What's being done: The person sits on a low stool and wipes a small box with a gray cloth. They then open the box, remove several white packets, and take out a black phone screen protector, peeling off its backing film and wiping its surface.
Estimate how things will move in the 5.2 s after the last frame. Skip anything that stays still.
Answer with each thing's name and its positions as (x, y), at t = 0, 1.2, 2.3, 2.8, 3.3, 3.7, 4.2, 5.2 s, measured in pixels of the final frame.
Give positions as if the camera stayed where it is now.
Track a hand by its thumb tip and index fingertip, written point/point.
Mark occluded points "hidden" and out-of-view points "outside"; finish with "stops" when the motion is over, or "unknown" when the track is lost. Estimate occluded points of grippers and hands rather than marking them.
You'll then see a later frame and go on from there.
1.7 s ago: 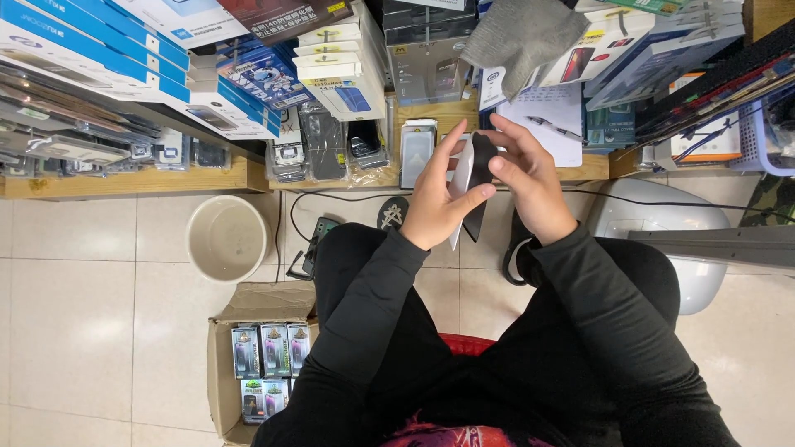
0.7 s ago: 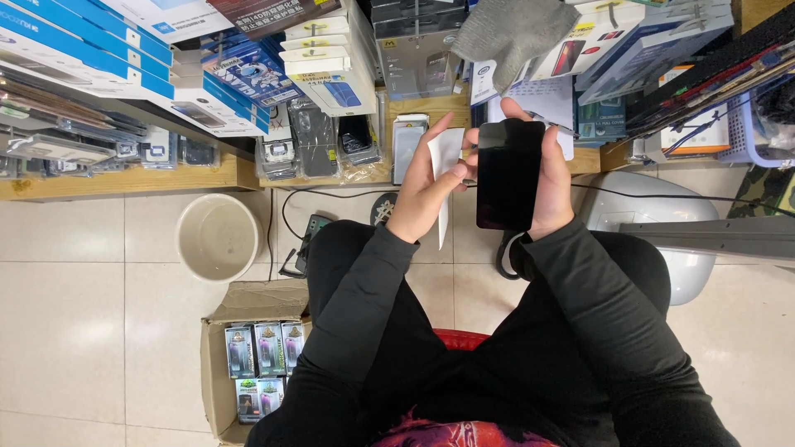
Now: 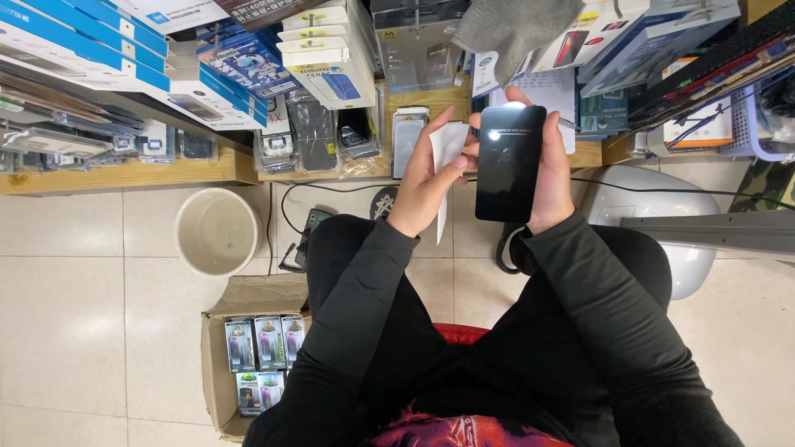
black screen protector with gold logo: (509, 163) (511, 169) (505, 167) (482, 160) (462, 158) (459, 158) (456, 161) (454, 163)
white paper sleeve: (446, 174) (445, 177) (446, 178) (457, 183) (439, 202) (437, 205) (439, 219) (440, 227)
left hand: (460, 158)/(447, 109) (453, 154)/(449, 111) (460, 157)/(453, 110) (482, 163)/(466, 111) (440, 152)/(461, 124) (436, 150)/(468, 128) (430, 151)/(469, 134) (425, 149)/(470, 139)
right hand: (555, 115)/(506, 92) (566, 119)/(506, 97) (553, 119)/(502, 99) (504, 132)/(506, 95) (516, 119)/(499, 113) (501, 127)/(501, 145) (512, 136)/(530, 172) (497, 139)/(519, 175)

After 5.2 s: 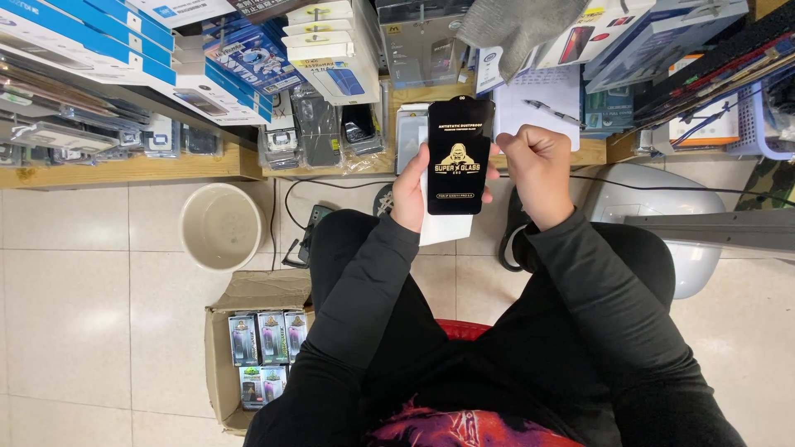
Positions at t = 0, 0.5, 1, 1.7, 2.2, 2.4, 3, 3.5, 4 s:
black screen protector with gold logo: (458, 156) (470, 156) (432, 139) (475, 169) (459, 156) (478, 173) (472, 162) (497, 153) (559, 115)
white paper sleeve: (443, 221) (445, 216) (424, 216) (442, 235) (436, 228) (441, 237) (442, 229) (469, 191) (475, 172)
left hand: (429, 142)/(474, 133) (448, 149)/(477, 126) (398, 116)/(455, 117) (451, 149)/(496, 157) (429, 137)/(439, 133) (457, 149)/(483, 128) (446, 151)/(467, 115) (488, 172)/(481, 129) (475, 159)/(461, 179)
right hand: (502, 134)/(523, 170) (522, 129)/(527, 87) (423, 242)/(399, 202) (518, 161)/(512, 92) (452, 215)/(429, 155) (491, 188)/(471, 123) (514, 153)/(519, 86) (494, 134)/(516, 98) (628, 81)/(601, 69)

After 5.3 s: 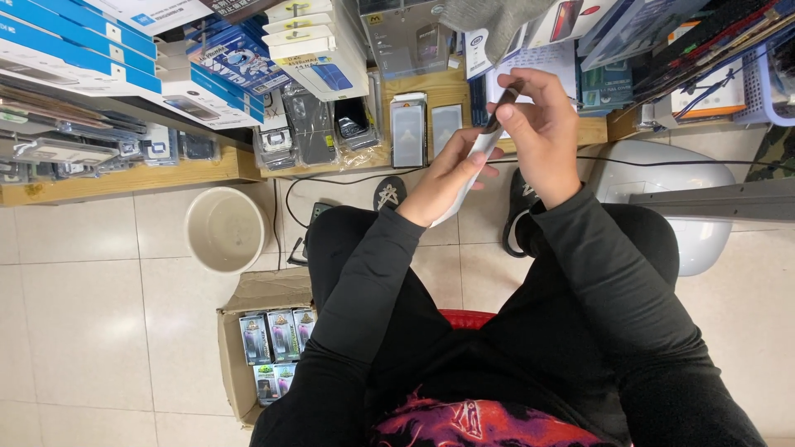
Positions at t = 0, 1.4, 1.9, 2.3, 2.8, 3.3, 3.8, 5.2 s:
white paper sleeve: (467, 176) (414, 142) (463, 153) (462, 168) (435, 166) (397, 156) (420, 119) (410, 111)
left hand: (481, 153)/(491, 136) (367, 97)/(392, 77) (463, 135)/(455, 144) (473, 136)/(467, 149) (423, 112)/(435, 125) (338, 89)/(374, 94) (407, 130)/(393, 98) (426, 143)/(409, 136)
right hand: (501, 105)/(510, 77) (430, 196)/(422, 205) (482, 122)/(468, 140) (494, 114)/(487, 131) (451, 144)/(448, 159) (428, 196)/(429, 213) (471, 145)/(471, 154) (466, 178)/(464, 164)

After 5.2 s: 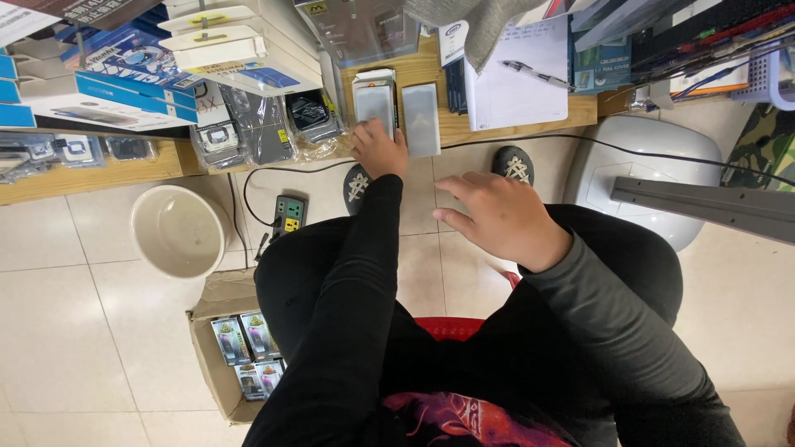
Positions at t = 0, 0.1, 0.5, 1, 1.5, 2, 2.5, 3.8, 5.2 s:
white paper sleeve: (374, 112) (371, 129) stops
white paper sleeve: (421, 119) (421, 119) (419, 123) (452, 157) (481, 177) (414, 246) (418, 255) (462, 364) (333, 257)
black screen protector with gold logo: hidden hidden hidden hidden hidden hidden (411, 112) (469, 229) (387, 204)
left hand: (397, 132)/(376, 125) (414, 140)/(399, 146) (417, 151)/(418, 166) (453, 165)/(448, 164) (462, 189)/(450, 182) (368, 158)/(458, 161) (376, 169)/(465, 175) (437, 197)/(509, 216) (329, 160)/(401, 152)
right hand: (445, 212)/(441, 191) (442, 215)/(440, 195) (437, 219)/(439, 198) (466, 140)/(477, 120) (468, 183)/(469, 200) (426, 227)/(426, 238) (436, 229)/(428, 209) (519, 155)/(474, 153) (406, 309)/(370, 252)

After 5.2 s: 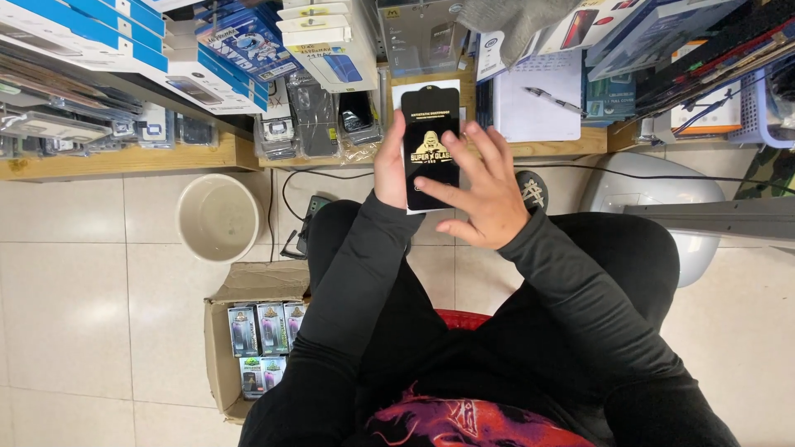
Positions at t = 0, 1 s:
white paper sleeve: (402, 137) (442, 147)
black screen protector with gold logo: (431, 148) (468, 176)
left hand: (392, 106)/(448, 105) (448, 135)/(489, 142)
right hand: (438, 233)/(414, 184) (508, 166)/(497, 103)

